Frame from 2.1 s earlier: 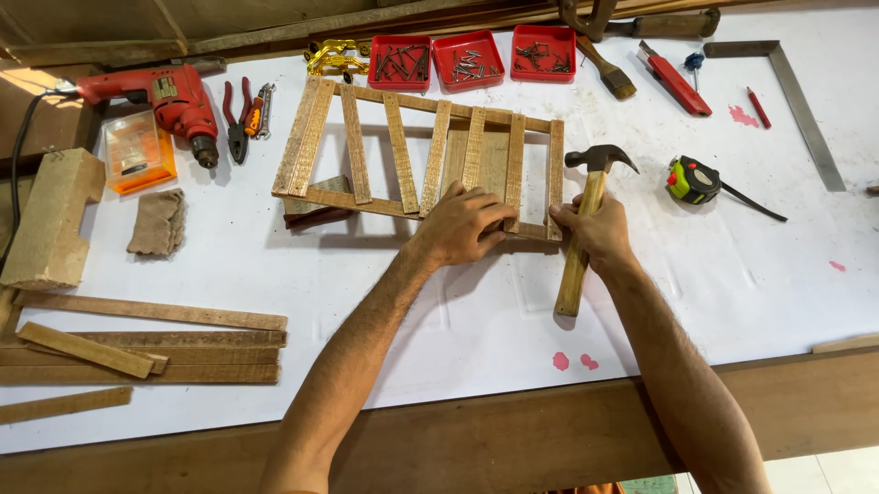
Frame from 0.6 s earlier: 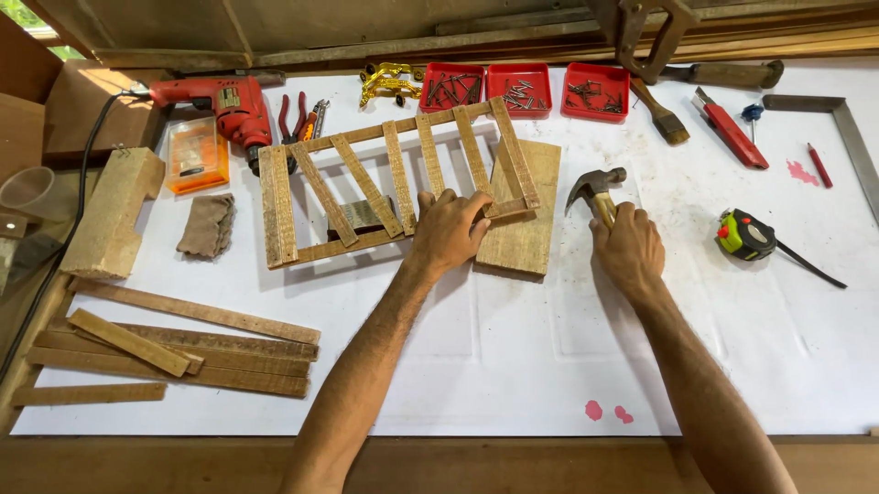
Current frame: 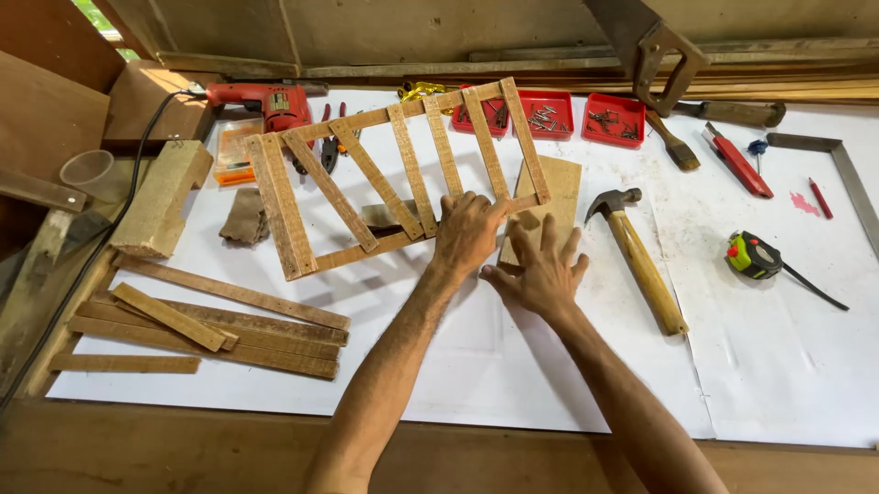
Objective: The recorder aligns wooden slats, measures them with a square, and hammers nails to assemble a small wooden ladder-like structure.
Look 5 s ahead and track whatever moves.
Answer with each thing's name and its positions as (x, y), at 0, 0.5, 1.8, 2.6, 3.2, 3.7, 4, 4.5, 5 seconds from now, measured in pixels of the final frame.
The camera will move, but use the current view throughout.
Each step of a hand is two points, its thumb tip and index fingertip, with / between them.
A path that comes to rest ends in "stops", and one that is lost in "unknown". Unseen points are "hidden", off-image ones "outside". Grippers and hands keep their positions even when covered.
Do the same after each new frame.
wooden slatted ladder frame: (401, 172) (417, 201) (430, 216) (416, 224) stops
small metal nail: hidden hidden hidden hidden hidden hidden hidden (623, 127) (662, 126)
left hand: (505, 218)/(509, 199) (525, 214)/(521, 193) (543, 220)/(534, 187) (638, 228)/(638, 205) (618, 138)/(618, 131) (610, 137)/(605, 130) (606, 139)/(602, 131) (614, 133)/(606, 129) (662, 136)/(652, 133)
right hand: (485, 277)/(512, 227) (579, 251)/(566, 226) (562, 256)/(576, 221) (659, 223)/(664, 194) (645, 142)/(644, 140) (628, 133)/(636, 134) (618, 136)/(630, 139) (626, 122)/(626, 127) (664, 119)/(658, 126)

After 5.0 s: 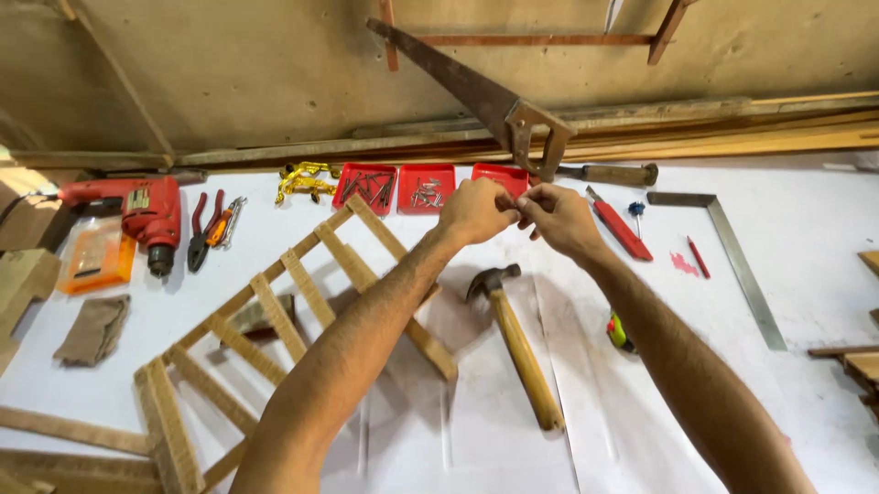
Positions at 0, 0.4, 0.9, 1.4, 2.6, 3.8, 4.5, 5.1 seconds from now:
wooden slatted ladder frame: (282, 332) (282, 332) (283, 308) (290, 306) (284, 299) (280, 307) stops
claw hammer with wooden handle: (518, 343) (518, 343) (528, 317) (462, 357) (434, 308) (425, 317) (430, 331) (424, 330)
small metal nail: (519, 207) (503, 261) (388, 286) (386, 305) (367, 298) (364, 307) (366, 308) (366, 320)
left hand: (518, 218)/(511, 215) (504, 269)/(495, 267) (395, 289)/(384, 288) (384, 309)/(375, 305) (375, 305)/(367, 295) (376, 315)/(365, 305) (378, 315)/(363, 309) (376, 336)/(347, 301)
right hand: (520, 201)/(519, 206) (506, 288)/(513, 288) (504, 302)/(517, 296) (432, 346)/(438, 327) (410, 312)/(412, 293) (405, 323)/(408, 297) (407, 330)/(411, 310) (400, 337)/(405, 322)

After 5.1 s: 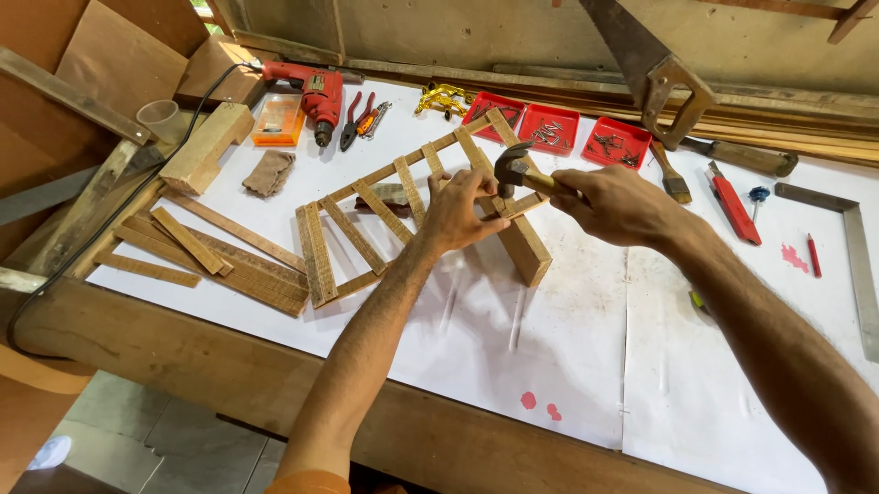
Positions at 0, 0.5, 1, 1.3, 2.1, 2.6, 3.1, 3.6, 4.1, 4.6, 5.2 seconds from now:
wooden slatted ladder frame: (415, 200) (413, 199) (413, 203) (414, 201) (415, 201) (414, 201) (412, 198) (412, 200) (415, 203) (418, 203) (426, 173)
claw hammer with wooden handle: (574, 195) (572, 196) (572, 198) (576, 198) (573, 196) (567, 199) (568, 197) (568, 203) (574, 209) (607, 186) (593, 225)
left hand: (508, 221)/(492, 189) (508, 224)/(491, 190) (505, 225)/(491, 192) (509, 225)/(489, 193) (503, 222)/(486, 193) (503, 224)/(483, 194) (504, 225)/(486, 194) (504, 225)/(486, 193) (507, 227)/(489, 197) (512, 222)/(496, 202) (522, 213)/(510, 199)
right hand: (550, 199)/(552, 196) (548, 196)/(550, 197) (549, 191)/(552, 189) (550, 199)/(552, 200) (552, 204)/(556, 205) (545, 206)/(547, 206) (549, 204)/(551, 204) (554, 215)/(555, 213) (555, 219)/(551, 212) (591, 191)/(598, 172) (573, 224)/(579, 218)

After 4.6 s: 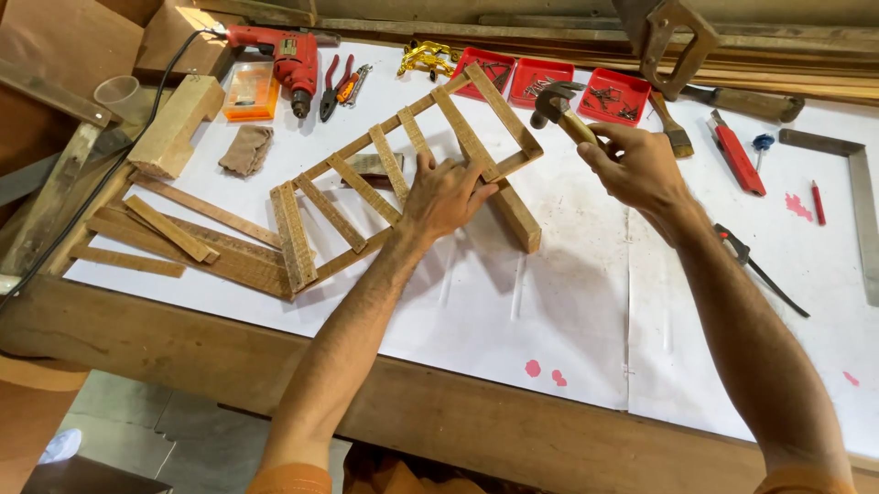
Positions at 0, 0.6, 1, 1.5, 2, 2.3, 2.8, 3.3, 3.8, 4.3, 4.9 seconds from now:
wooden slatted ladder frame: (396, 176) (402, 142) (428, 133) (466, 107) (424, 106) (408, 103) (426, 128) (433, 129) (428, 130) (429, 147) (429, 158)
claw hammer with wooden handle: (593, 144) (582, 186) (562, 175) stops
flat rectangular wooden block: (503, 202) (503, 202) (503, 202) (503, 202) (503, 202) (370, 193) (438, 165) (457, 131) (457, 137) (415, 147) (415, 147)
left hand: (497, 189)/(478, 168) (508, 177)/(494, 163) (505, 203)/(500, 188) (489, 211)/(482, 171) (404, 156)/(405, 149) (379, 159)/(367, 155) (381, 173)/(391, 170) (386, 176)/(396, 177) (387, 177)/(397, 174) (391, 183)/(400, 181) (425, 187)/(406, 168)
right hand: (579, 150)/(585, 128) (562, 186)/(569, 178) (567, 155)/(563, 154) (554, 182)/(552, 176) (476, 210)/(483, 205) (444, 266)/(492, 207) (514, 206)/(521, 200) (552, 173)/(543, 194) (540, 170)/(522, 182) (495, 194)/(510, 184) (494, 208)/(525, 176)

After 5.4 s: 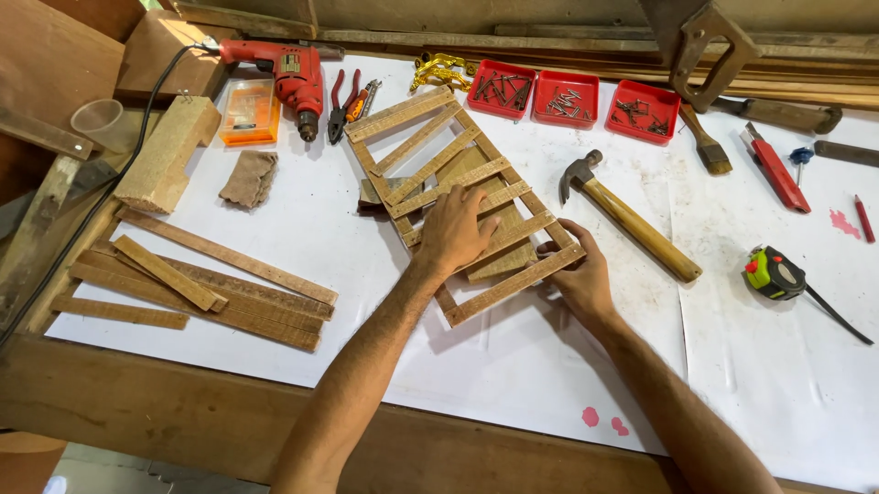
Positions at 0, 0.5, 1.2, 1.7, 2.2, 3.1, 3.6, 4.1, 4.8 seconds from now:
wooden slatted ladder frame: (460, 199) (455, 204) (430, 196) (433, 202) (426, 212) (428, 222) (434, 212) (427, 211) (434, 203)
flat rectangular wooden block: (481, 213) (481, 213) (492, 222) (499, 213) (502, 187) (493, 187) (510, 181) (504, 170) (507, 165)
left hand: (498, 224)/(481, 195) (487, 228)/(482, 203) (455, 218)/(454, 196) (449, 236)/(451, 211) (441, 260)/(448, 238) (478, 261)/(468, 221) (474, 172)/(482, 146) (472, 184)/(493, 167) (471, 172)/(488, 151)
right hand: (537, 265)/(562, 221) (558, 292)/(553, 235) (517, 292)/(533, 258) (540, 237)/(542, 205) (553, 195)/(549, 163) (539, 203)/(535, 169) (548, 183)/(541, 163) (549, 176)/(540, 155) (545, 170)/(539, 147)

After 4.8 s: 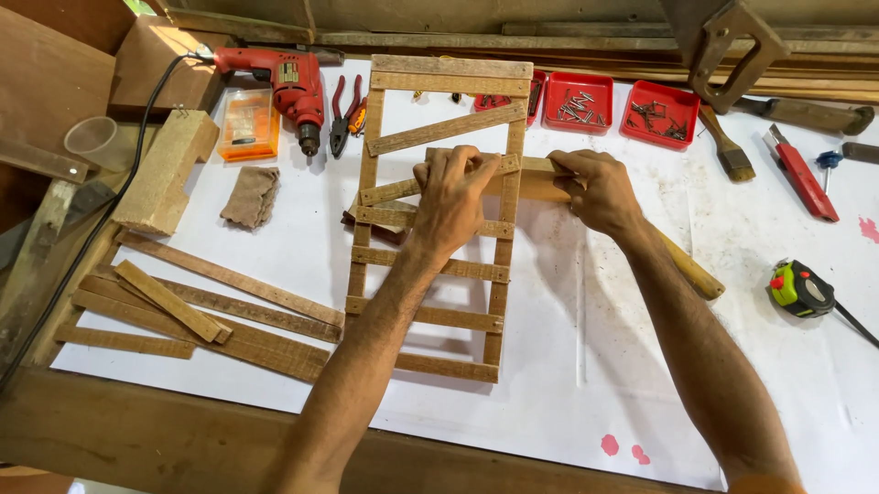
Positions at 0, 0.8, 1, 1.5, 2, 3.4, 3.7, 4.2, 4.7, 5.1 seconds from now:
gold ornamental metal hook: hidden hidden hidden hidden hidden (446, 58) (463, 50) (492, 146) (510, 221) (512, 211)
left hand: (476, 185)/(495, 162) (494, 180)/(497, 150) (497, 183)/(492, 151) (497, 106)/(492, 78) (471, 47)/(471, 21) (431, 64)/(429, 45) (454, 68)/(453, 62) (499, 143)/(486, 114) (522, 199)/(512, 179) (523, 189)/(517, 170)
right hand: (556, 181)/(550, 157) (544, 200)/(544, 165) (535, 189)/(541, 159) (510, 109)/(512, 74) (483, 50)/(482, 18) (467, 66)/(465, 69) (483, 51)/(475, 40) (504, 121)/(500, 110) (526, 178)/(519, 171) (526, 173)/(523, 175)

